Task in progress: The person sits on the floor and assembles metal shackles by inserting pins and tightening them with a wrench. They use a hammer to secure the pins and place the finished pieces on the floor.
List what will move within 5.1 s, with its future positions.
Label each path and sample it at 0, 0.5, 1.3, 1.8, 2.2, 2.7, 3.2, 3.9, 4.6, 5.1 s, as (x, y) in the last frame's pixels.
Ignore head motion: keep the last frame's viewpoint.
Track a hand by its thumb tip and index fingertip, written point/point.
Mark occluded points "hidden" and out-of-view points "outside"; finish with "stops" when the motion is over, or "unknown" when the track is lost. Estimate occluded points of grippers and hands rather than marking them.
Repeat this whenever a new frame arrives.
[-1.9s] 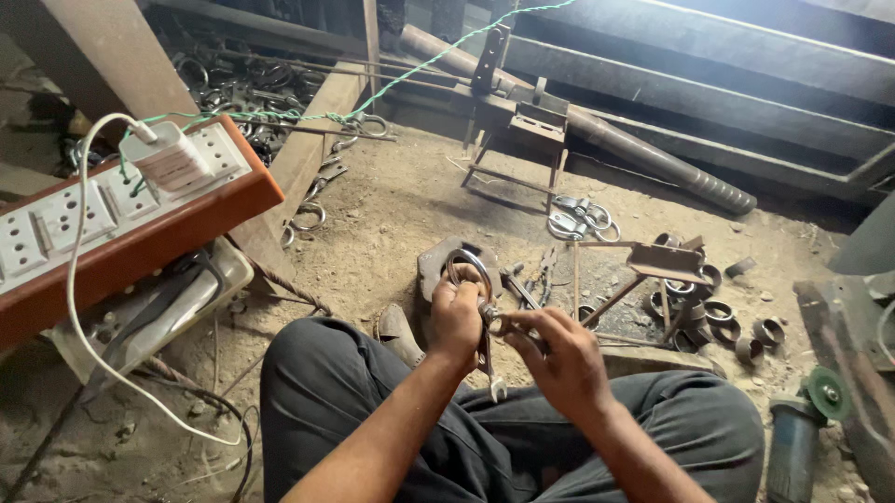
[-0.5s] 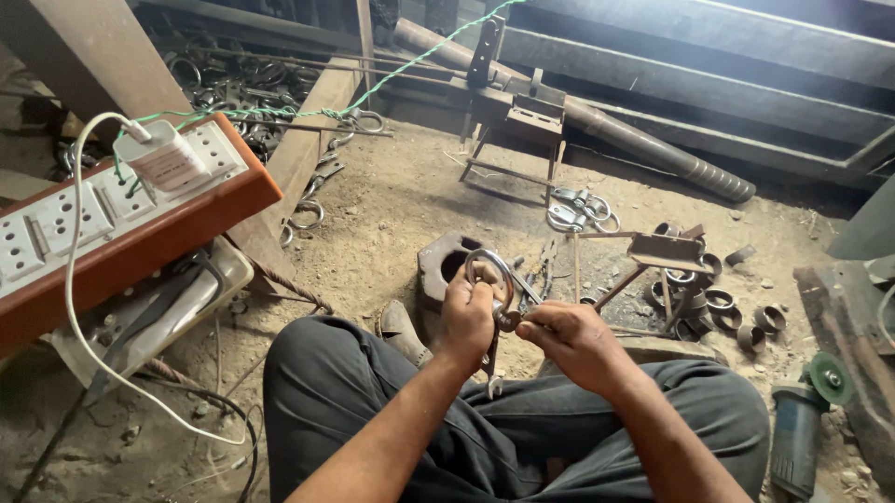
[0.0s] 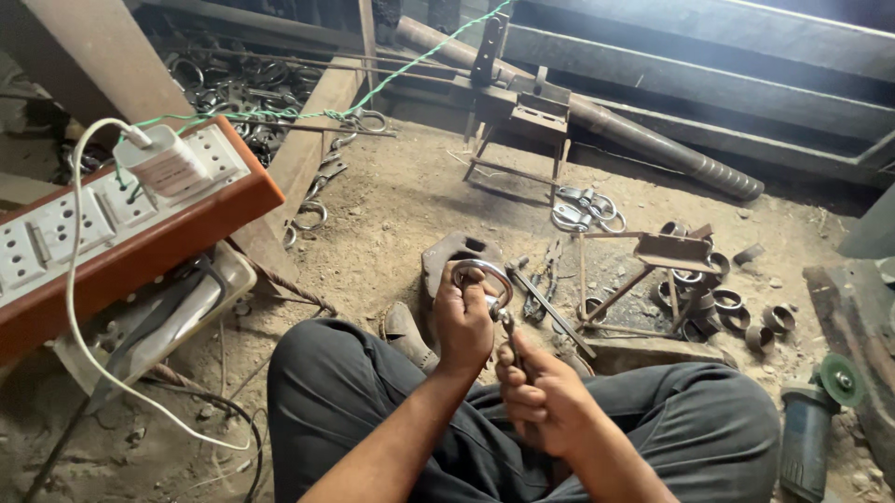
steel ring shackle with plate: (484, 289) (480, 290) (496, 297) (489, 303) (494, 304) (491, 308) (497, 295) (501, 293) (508, 297) (509, 295)
dark open-ended wrench: (516, 358) (515, 320) (534, 318) (529, 316) (540, 314) (536, 321) (536, 314) (544, 319) (539, 315) (546, 312)
left hand: (472, 281)/(479, 275) (473, 281)/(480, 277) (487, 297)/(494, 292) (478, 305)/(486, 299) (476, 308)/(480, 300) (475, 314)/(481, 306) (483, 297)/(491, 290) (488, 289)/(496, 287) (494, 291)/(502, 286) (495, 290)/(504, 286)
right hand: (524, 335)/(510, 357) (515, 329)/(534, 330) (515, 327)/(521, 327) (515, 324)/(527, 334) (522, 324)/(531, 318) (517, 335)/(525, 334) (519, 322)/(519, 321) stops

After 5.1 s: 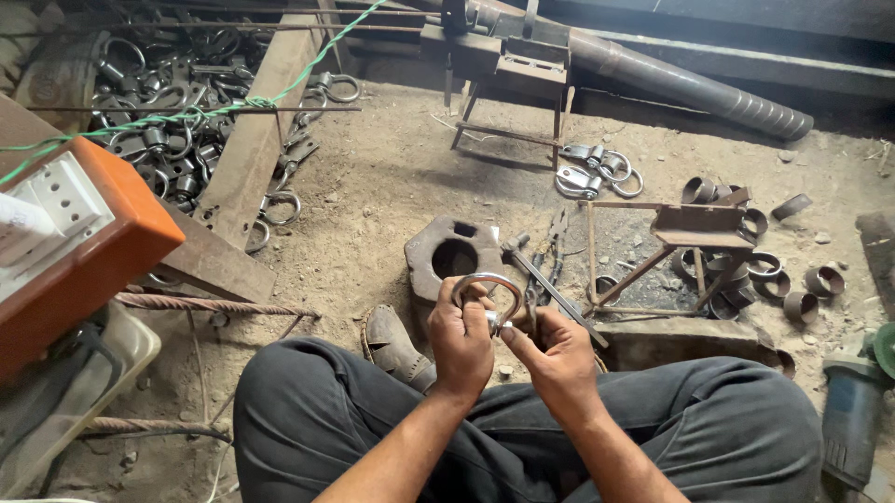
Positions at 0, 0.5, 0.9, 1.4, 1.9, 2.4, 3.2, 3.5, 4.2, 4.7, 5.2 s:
steel ring shackle with plate: (488, 302) (485, 301) (472, 297) (478, 300) (494, 313) (486, 306) (479, 301) (478, 295) (501, 319) (496, 315) (483, 303)
left hand: (471, 298)/(481, 292) (465, 296)/(475, 292) (456, 294)/(465, 289) (459, 294)/(470, 289) (475, 293)/(476, 294) (462, 286)/(469, 289) (459, 283)/(467, 282) (459, 291)/(470, 284) (480, 294)/(481, 297) (473, 290)/(481, 291) (471, 295)/(478, 286)

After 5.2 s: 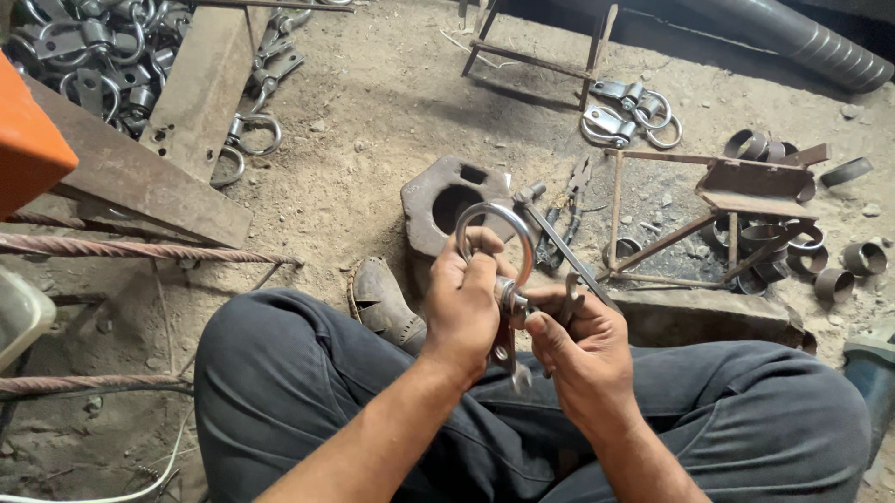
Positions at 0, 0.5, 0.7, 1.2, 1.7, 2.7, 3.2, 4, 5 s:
steel ring shackle with plate: (501, 268) (505, 269) (503, 267) (511, 253) (506, 254) (514, 255) (527, 261) (513, 269) (510, 274)
dark open-ended wrench: (568, 306) (574, 301) (577, 291) (561, 287) (559, 288) (574, 290) (566, 300) (547, 309) (545, 328)
slim steel open-ended wrench: (516, 366) (521, 378) (513, 365) (506, 357) (499, 349) hidden hidden hidden hidden
right hand: (534, 317)/(525, 298) (536, 305)/(533, 290) (545, 295)/(541, 286) (537, 293)/(526, 291) (525, 304)/(521, 287) (534, 306)/(538, 281) (539, 303)/(535, 316) (526, 297)/(527, 321) (525, 325)/(531, 328)

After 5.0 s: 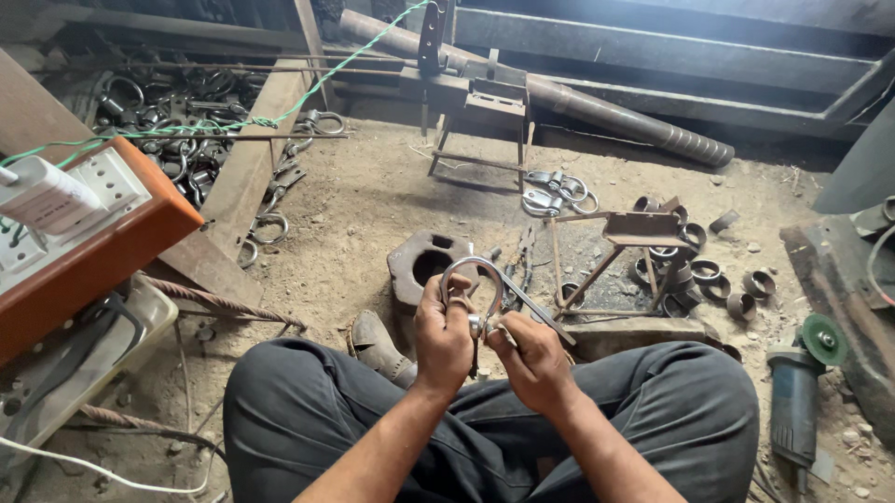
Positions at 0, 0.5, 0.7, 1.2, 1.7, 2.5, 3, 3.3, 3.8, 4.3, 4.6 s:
steel ring shackle with plate: (474, 298) (470, 293) (475, 296) (477, 295) (475, 296) (468, 304) (458, 300) (453, 291) (463, 295) (472, 310) (475, 316)
dark open-ended wrench: (503, 333) (503, 326) (501, 330) (503, 328) (494, 331) (486, 319) (497, 335) (478, 358) (488, 369) (490, 334) (486, 339)
slim steel open-ended wrench: hidden hidden hidden hidden hidden (483, 395) (473, 386) (463, 366) (461, 385) (459, 403) (448, 412)
left hand: (457, 294)/(467, 287) (454, 290)/(465, 282) (459, 292)/(468, 284) (460, 290)/(470, 284) (457, 289)/(467, 281) (460, 294)/(466, 285) (450, 290)/(452, 281) (436, 286)/(443, 278) (439, 278)/(450, 274) (469, 304)/(477, 293) (473, 311)/(482, 303)
right hand: (488, 331)/(493, 335) (497, 335)/(496, 326) (490, 331)/(497, 329) (488, 329)/(505, 337) (487, 333)/(495, 321) (493, 329)/(486, 310) (483, 334)/(485, 334) (482, 334)/(479, 347) (496, 338)/(485, 365) (494, 335)/(500, 334) (494, 342)/(502, 338)

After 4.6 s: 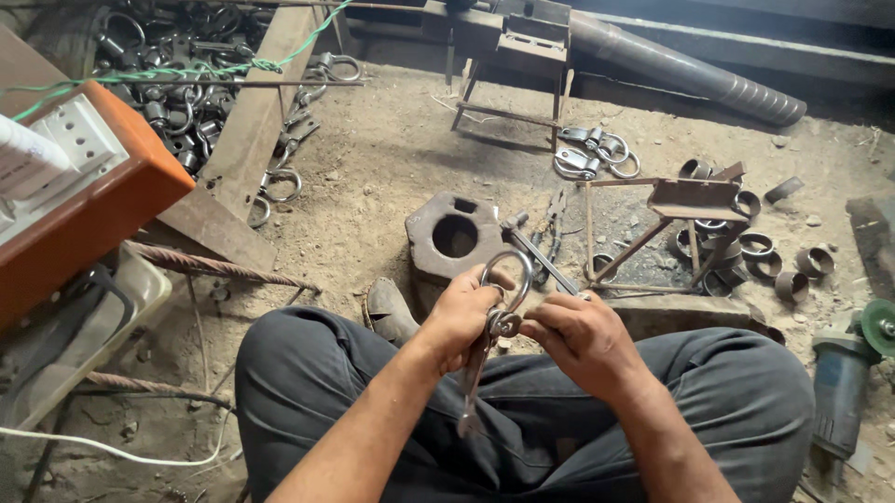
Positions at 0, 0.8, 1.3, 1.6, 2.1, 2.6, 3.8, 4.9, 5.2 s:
steel ring shackle with plate: (503, 298) (480, 275) (491, 277) (500, 280) (510, 280) (494, 278) (566, 282) (553, 304) (548, 298)
dark open-ended wrench: (516, 326) (505, 315) (548, 312) (548, 312) (544, 306) (542, 312) (625, 289) (592, 299) (573, 292)
slim steel open-ended wrench: (470, 397) (490, 353) (487, 349) (489, 351) (492, 354) (496, 357) hidden hidden hidden
left hand: (502, 292)/(512, 284) (464, 267)/(473, 260) (470, 271)/(482, 263) (478, 274)/(490, 268) (486, 268)/(492, 264) (472, 274)/(481, 269) (520, 276)/(518, 282) (517, 291)/(510, 294) (516, 277)/(525, 279)
right hand: (524, 330)/(534, 326) (510, 313)/(503, 335) (506, 318)/(511, 307) (521, 305)/(518, 304) (514, 310)/(513, 317) (509, 312)/(510, 306) (601, 284)/(582, 285) (568, 293)/(572, 293) (552, 290)/(543, 301)

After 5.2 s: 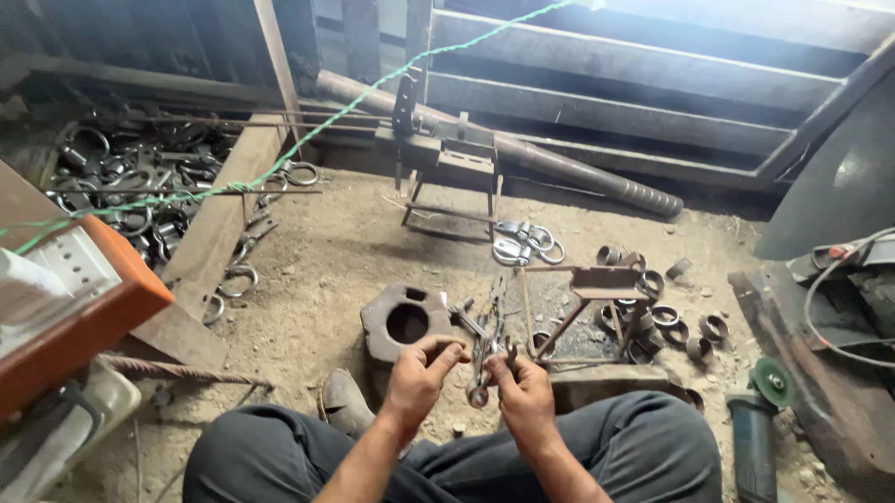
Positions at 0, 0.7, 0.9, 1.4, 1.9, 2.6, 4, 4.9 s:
steel ring shackle with plate: (482, 370) (470, 252) stops
dark open-ended wrench: (512, 358) (453, 338) (439, 368) (432, 382) (456, 396) (484, 413) (475, 453) (456, 400)
slim steel open-ended wrench: hidden (443, 382) (421, 363) (422, 405) (421, 429) hidden (445, 428) (423, 442)
steel ring shackle with plate: (238, 279) (238, 279) (238, 279) (238, 279) (268, 270) (233, 284) (405, 401) (365, 413)
left hand: (457, 349)/(465, 350) (437, 318)/(447, 321) (410, 318)/(420, 318) (330, 289)/(316, 286) (290, 287)/(283, 287) (249, 295)/(224, 297) (378, 365)/(403, 333) (387, 351)/(414, 367)
right hand: (493, 357)/(486, 368) (463, 350)/(463, 358) (434, 383)/(432, 385) (430, 399)/(430, 379) (431, 434)/(423, 416) (422, 423)/(409, 418) (446, 382)/(431, 368) (435, 401)/(439, 388)

